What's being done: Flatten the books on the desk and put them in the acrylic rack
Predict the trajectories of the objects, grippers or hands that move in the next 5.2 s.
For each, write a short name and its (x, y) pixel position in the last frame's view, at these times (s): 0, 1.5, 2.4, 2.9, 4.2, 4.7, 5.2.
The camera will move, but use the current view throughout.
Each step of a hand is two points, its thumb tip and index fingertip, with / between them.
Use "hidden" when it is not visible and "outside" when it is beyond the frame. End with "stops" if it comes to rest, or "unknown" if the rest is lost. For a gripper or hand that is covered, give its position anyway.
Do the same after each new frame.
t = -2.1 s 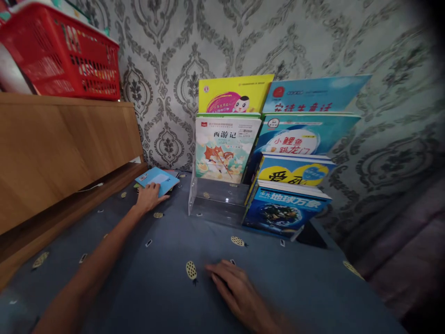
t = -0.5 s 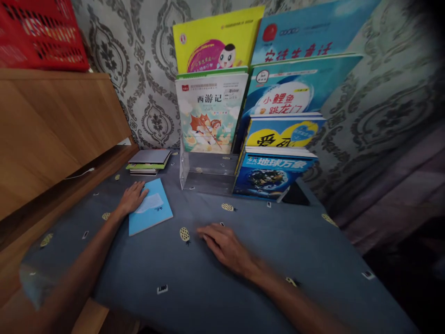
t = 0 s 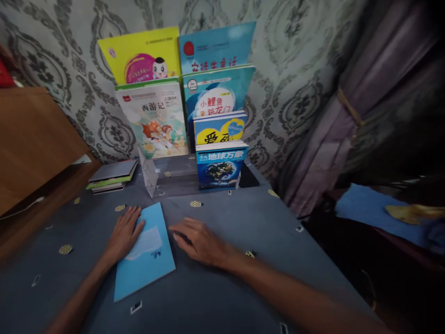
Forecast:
light blue paperback with a girl on the cover: (145, 246) (217, 251) (217, 257) (219, 269) (226, 235) (220, 219) (222, 234)
left hand: (142, 221)/(141, 209) (199, 218)/(203, 209) (201, 226)/(203, 215) (205, 273)/(208, 244) (199, 229)/(204, 218) (203, 222)/(190, 193) (205, 230)/(195, 210)
right hand: (174, 237)/(166, 231) (219, 210)/(212, 209) (218, 217)/(214, 215) (222, 229)/(216, 224) (253, 264)/(236, 256) (243, 235)/(233, 226) (238, 235)/(230, 225)

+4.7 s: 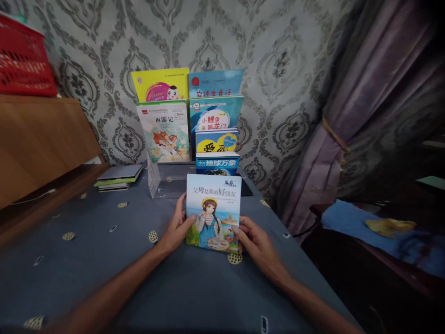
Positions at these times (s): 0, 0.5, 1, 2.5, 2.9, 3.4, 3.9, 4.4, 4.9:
light blue paperback with a girl on the cover: (213, 214) (214, 233) (213, 236) (213, 234) (206, 233) (200, 219) (200, 217) (198, 218) (196, 222)
left hand: (197, 213)/(189, 192) (199, 227)/(192, 211) (194, 214)/(196, 209) (227, 268)/(241, 262) (220, 273)/(227, 267) (216, 233)/(214, 229) (216, 229)/(212, 229) (217, 231)/(211, 230) (188, 211)/(186, 210)
right hand: (231, 227)/(224, 224) (227, 231)/(222, 226) (210, 219)/(203, 216) (225, 207)/(217, 206) (226, 204)/(223, 209) (224, 206)/(227, 218) (227, 204)/(223, 215) (223, 210)/(222, 221) (220, 218)/(214, 214)

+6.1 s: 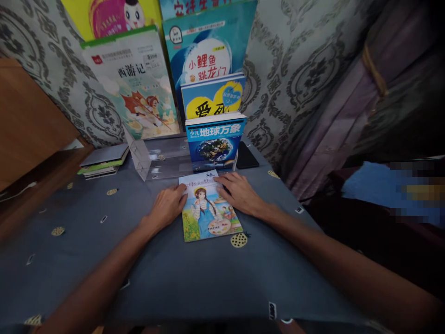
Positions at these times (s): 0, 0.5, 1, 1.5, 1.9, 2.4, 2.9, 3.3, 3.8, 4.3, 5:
left hand: (184, 194)/(185, 192) (184, 193)/(186, 190) (184, 192)/(186, 186) (185, 197)/(190, 193) (195, 200)/(196, 198) (227, 234)/(228, 219) (230, 234)/(228, 220) (230, 233)/(228, 220) (227, 235)/(221, 224) (223, 232)/(221, 224) (227, 237)/(223, 224)
right hand: (217, 187)/(213, 179) (213, 181)/(214, 172) (213, 182)/(214, 172) (217, 189)/(215, 177) (235, 235)/(226, 206) (234, 233)/(227, 207) (235, 234)/(227, 207) (238, 235)/(229, 212) (239, 237)/(228, 222) (240, 237)/(227, 222) (236, 227)/(224, 216)

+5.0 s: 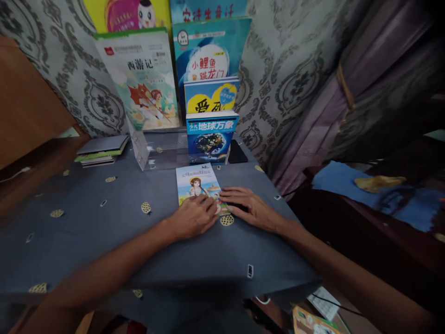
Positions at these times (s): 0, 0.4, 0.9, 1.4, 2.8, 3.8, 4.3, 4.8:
left hand: (219, 216)/(215, 207) (219, 216)/(216, 207) (211, 205)/(213, 203) (209, 222)/(212, 199) (184, 179)/(186, 172) stops
right hand: (227, 208)/(216, 200) (207, 174)/(205, 167) (209, 176)/(204, 168) (210, 176)/(206, 169) (208, 174)/(206, 168) (178, 235)/(165, 223) (212, 231)/(201, 206) (208, 171)/(204, 167)

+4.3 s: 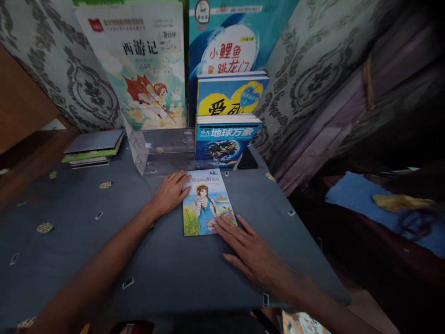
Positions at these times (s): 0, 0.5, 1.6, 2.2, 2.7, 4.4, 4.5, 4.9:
light blue paperback with a girl on the cover: (207, 199) (207, 199) (207, 199) (207, 199) (201, 207) (173, 217) (173, 216) (181, 217)
left hand: (188, 187)/(191, 177) (189, 186)/(191, 178) (230, 229)/(233, 216) (225, 238)/(229, 217) (206, 239)/(211, 223) (159, 189)/(155, 181) unknown
right hand: (222, 252)/(210, 224) (216, 180)/(210, 173) (223, 178)/(215, 172) (230, 177)/(219, 168) (223, 186)/(210, 173) (180, 217)/(182, 195) (181, 216)/(182, 194) (191, 199)/(198, 182)

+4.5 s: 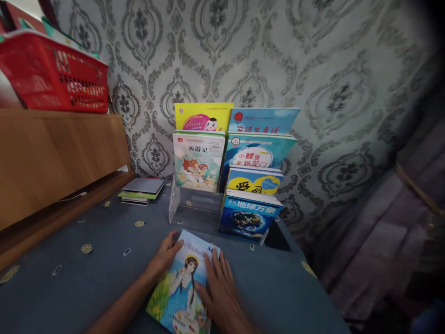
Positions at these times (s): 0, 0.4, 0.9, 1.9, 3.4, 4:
light blue paperback with a girl on the cover: (188, 279) (197, 284) (220, 284) (232, 274) (207, 257) (198, 236)
right hand: (196, 283)/(201, 256) (211, 265)/(219, 247) (244, 250)/(238, 250) (242, 281)/(248, 275) (225, 258)/(224, 252) (213, 245)/(213, 247)

